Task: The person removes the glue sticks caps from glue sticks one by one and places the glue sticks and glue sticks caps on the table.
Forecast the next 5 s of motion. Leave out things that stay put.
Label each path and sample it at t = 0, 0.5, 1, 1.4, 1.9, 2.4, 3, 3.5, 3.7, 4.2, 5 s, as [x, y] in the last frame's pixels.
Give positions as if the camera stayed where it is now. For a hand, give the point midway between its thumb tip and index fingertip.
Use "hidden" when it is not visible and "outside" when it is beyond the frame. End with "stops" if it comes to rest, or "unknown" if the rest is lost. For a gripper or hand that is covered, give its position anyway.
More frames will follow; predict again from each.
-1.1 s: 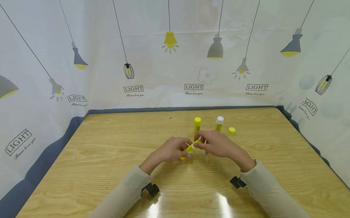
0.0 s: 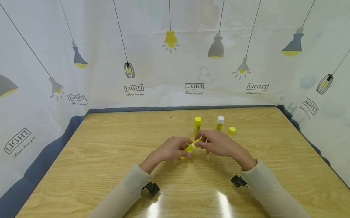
yellow glue stick: [188, 150] [188, 149] [188, 150] [188, 150] [188, 150] [188, 149] [188, 150] [189, 149] [190, 149] [199, 149] [223, 141]
yellow glue stick cap: [197, 142] [197, 143] [198, 143] [197, 142] [197, 143] [197, 143] [198, 142] [207, 134] [214, 131] [225, 126] [232, 124]
left hand: [192, 149] [192, 149] [192, 149] [192, 149] [192, 149] [192, 149] [192, 149] [192, 149] [193, 149] [202, 147] [223, 141]
right hand: [195, 141] [195, 142] [195, 141] [194, 141] [194, 141] [194, 141] [195, 141] [204, 135] [210, 132] [220, 127] [226, 123]

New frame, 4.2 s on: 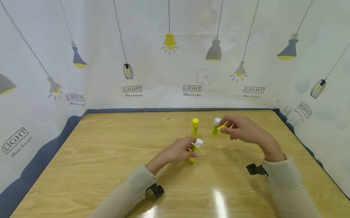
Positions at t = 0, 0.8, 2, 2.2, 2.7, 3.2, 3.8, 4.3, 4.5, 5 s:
yellow glue stick: [196, 150] [220, 143] stops
yellow glue stick cap: [222, 128] [229, 126] [236, 129] [237, 130] [237, 132] [237, 131] [237, 132] [237, 136] [237, 137] [235, 141]
yellow glue stick: [195, 130] [195, 130] [195, 130] [195, 130] [195, 129] [195, 129] [193, 130] [192, 133] [190, 136] [184, 136]
yellow glue stick cap: [195, 122] [195, 122] [195, 122] [195, 122] [196, 122] [195, 122] [193, 122] [191, 125] [190, 127] [183, 127]
left hand: [199, 148] [220, 142] [191, 131] [191, 128] [196, 125] [197, 126] [195, 126] [195, 129] [194, 131] [187, 131]
right hand: [218, 129] [223, 125] [231, 129] [231, 130] [232, 131] [232, 131] [232, 132] [232, 134] [232, 135] [231, 138]

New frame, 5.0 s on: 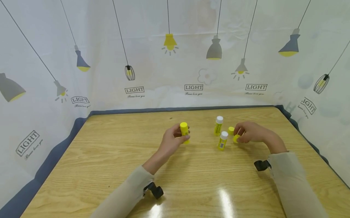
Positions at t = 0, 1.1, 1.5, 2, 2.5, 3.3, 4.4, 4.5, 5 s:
yellow glue stick: [185, 135] [181, 135] [182, 135] [182, 134] [182, 136] [184, 143] [186, 149] stops
yellow glue stick cap: [184, 126] [180, 126] [180, 126] [181, 126] [182, 126] [187, 134] [191, 142] stops
left hand: [189, 130] [186, 130] [186, 130] [186, 130] [186, 131] [188, 140] [191, 146] stops
right hand: [233, 136] [232, 140] [231, 140] [233, 139] [234, 131] [222, 129] [197, 139] [196, 139] [192, 137]

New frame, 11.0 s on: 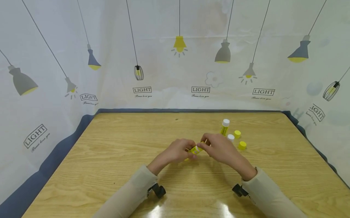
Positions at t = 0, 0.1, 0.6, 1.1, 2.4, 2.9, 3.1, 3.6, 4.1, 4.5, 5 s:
yellow glue stick cap: [201, 146] [201, 146] [201, 145] [201, 145] [201, 145] [202, 144] [202, 145] [202, 145] [201, 145] [201, 144] [207, 139]
right hand: [198, 144] [198, 143] [198, 143] [197, 143] [198, 141] [198, 142] [198, 143] [198, 142] [198, 143] [198, 143] [204, 138]

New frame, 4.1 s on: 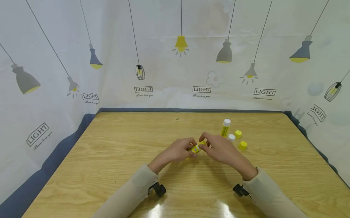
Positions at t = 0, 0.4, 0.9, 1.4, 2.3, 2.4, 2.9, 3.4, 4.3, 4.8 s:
yellow glue stick: [194, 151] [193, 150] [193, 149] [194, 146] [190, 141] stops
yellow glue stick cap: [202, 144] [202, 144] [208, 138] [222, 130] [219, 131] [219, 131] [218, 132] [213, 135] [209, 143] [207, 146]
left hand: [197, 149] [197, 149] [197, 147] [197, 143] [193, 138] [193, 138] [193, 139] [193, 141] [175, 117] [174, 117]
right hand: [199, 142] [199, 142] [205, 138] [216, 132] [215, 132] [215, 132] [214, 134] [211, 134] [205, 143] [202, 146]

